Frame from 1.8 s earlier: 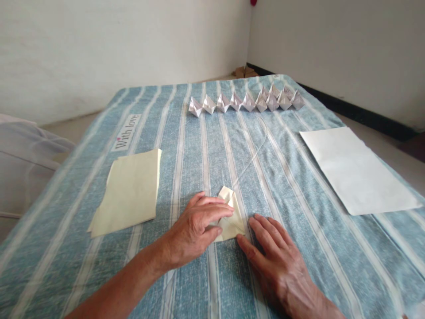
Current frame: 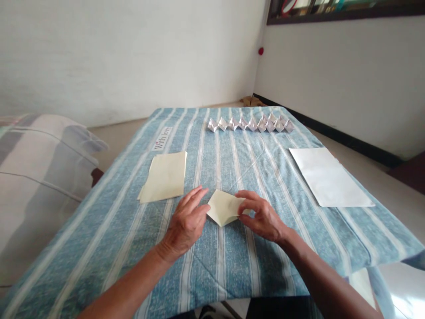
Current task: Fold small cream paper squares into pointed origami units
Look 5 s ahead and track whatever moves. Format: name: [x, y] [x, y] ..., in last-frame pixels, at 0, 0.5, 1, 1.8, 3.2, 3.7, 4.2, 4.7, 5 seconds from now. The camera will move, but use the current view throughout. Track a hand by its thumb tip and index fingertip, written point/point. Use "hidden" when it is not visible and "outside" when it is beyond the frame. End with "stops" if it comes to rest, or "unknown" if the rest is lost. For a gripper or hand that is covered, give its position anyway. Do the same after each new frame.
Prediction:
folded cream paper: [224, 207] [225, 232] [231, 243] [257, 247] [248, 194] [247, 198] stops
left hand: [203, 209]/[211, 211] [218, 232]/[216, 239] [223, 224]/[226, 224] [242, 223]/[247, 214] [240, 193]/[237, 179] [230, 204]/[239, 207] [231, 203]/[236, 207] stops
right hand: [242, 215]/[239, 217] [247, 256]/[234, 260] [242, 302]/[225, 300] outside [260, 225]/[250, 222] [255, 225]/[247, 225] [257, 227]/[248, 225] [257, 228]/[248, 226] [255, 225]/[248, 224]

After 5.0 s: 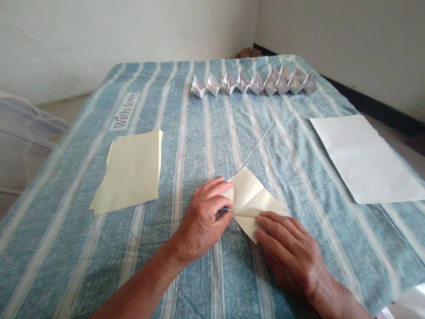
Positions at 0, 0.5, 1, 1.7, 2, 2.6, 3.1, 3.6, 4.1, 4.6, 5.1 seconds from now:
folded cream paper: [250, 200] [247, 196] [246, 195] stops
left hand: [231, 208]/[234, 213] [230, 208]/[233, 212] [229, 209]/[232, 212] [228, 209]/[241, 214] [229, 211]/[240, 219] [229, 208]/[239, 216] stops
right hand: [266, 242]/[256, 240] [263, 222]/[256, 225] [261, 208]/[258, 214] [259, 216]/[252, 220] [259, 216]/[251, 220] [260, 206]/[254, 210] stops

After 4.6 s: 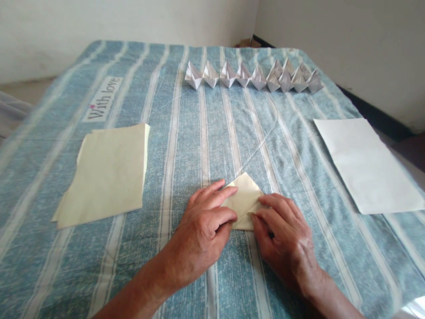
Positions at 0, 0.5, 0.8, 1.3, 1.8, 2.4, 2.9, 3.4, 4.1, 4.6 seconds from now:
left hand: [226, 217]/[237, 227] [226, 217]/[237, 225] [226, 215]/[237, 225] [226, 217]/[237, 225] [225, 217]/[237, 223] [225, 217]/[237, 223] [233, 221]/[238, 224] [234, 217]/[237, 223] [229, 219]/[247, 217] [238, 215]/[244, 219]
right hand: [261, 214]/[255, 221] [260, 214]/[255, 219] [261, 213]/[255, 211] [262, 215]/[254, 221] stops

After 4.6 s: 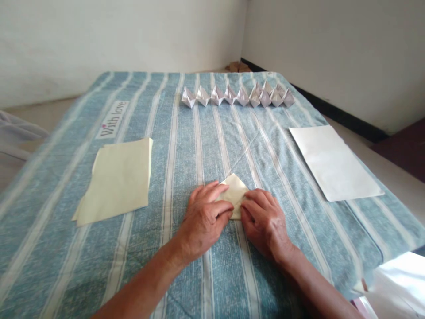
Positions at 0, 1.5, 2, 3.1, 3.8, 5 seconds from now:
folded cream paper: [234, 197] [238, 195] [240, 199] [237, 199] [235, 200] [231, 208]
left hand: [227, 210]/[233, 212] [225, 208]/[232, 206] [226, 208]/[232, 207] [224, 212]/[230, 207] [215, 200]/[224, 189] [229, 179]/[226, 172]
right hand: [244, 205]/[241, 213] [231, 232]/[231, 217] [257, 232]/[257, 220] [250, 234]/[248, 219] [267, 237]/[268, 219] [266, 236]/[266, 220]

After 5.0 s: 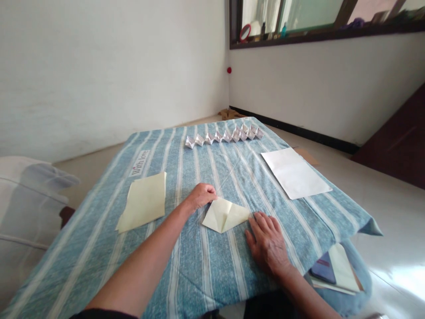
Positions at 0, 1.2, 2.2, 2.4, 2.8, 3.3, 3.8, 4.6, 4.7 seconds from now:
folded cream paper: [224, 215] [225, 226] [225, 216] [226, 216] [226, 216] [225, 214] [225, 211] stops
left hand: [221, 193]/[219, 189] [213, 249]/[225, 239] [223, 235]/[229, 233] [226, 236]/[234, 231] [228, 236]/[234, 227] [229, 232]/[234, 228] [229, 222]/[234, 223] [227, 221]/[233, 222] [226, 220]/[232, 220]
right hand: [249, 230]/[249, 219] [244, 242]/[242, 230] [244, 232]/[241, 220] [244, 231]/[240, 220] [244, 233]/[242, 221] [243, 230]/[238, 219] [244, 225]/[240, 221] [242, 221]/[239, 221] [243, 219]/[239, 221]

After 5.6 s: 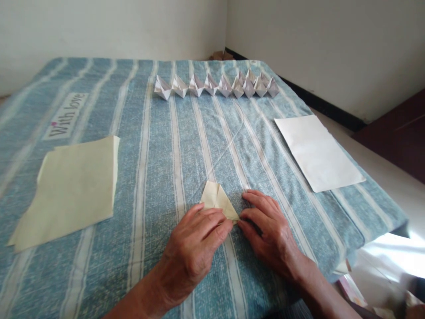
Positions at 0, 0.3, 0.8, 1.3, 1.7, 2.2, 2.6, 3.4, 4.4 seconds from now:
right hand: [245, 219]/[240, 222] [255, 233]/[246, 231] [249, 236]/[238, 225] [251, 239]/[237, 230] [254, 238]/[239, 231] [252, 236]/[240, 230] [253, 237]/[240, 231] [252, 238]/[238, 225] [250, 239]/[236, 227]

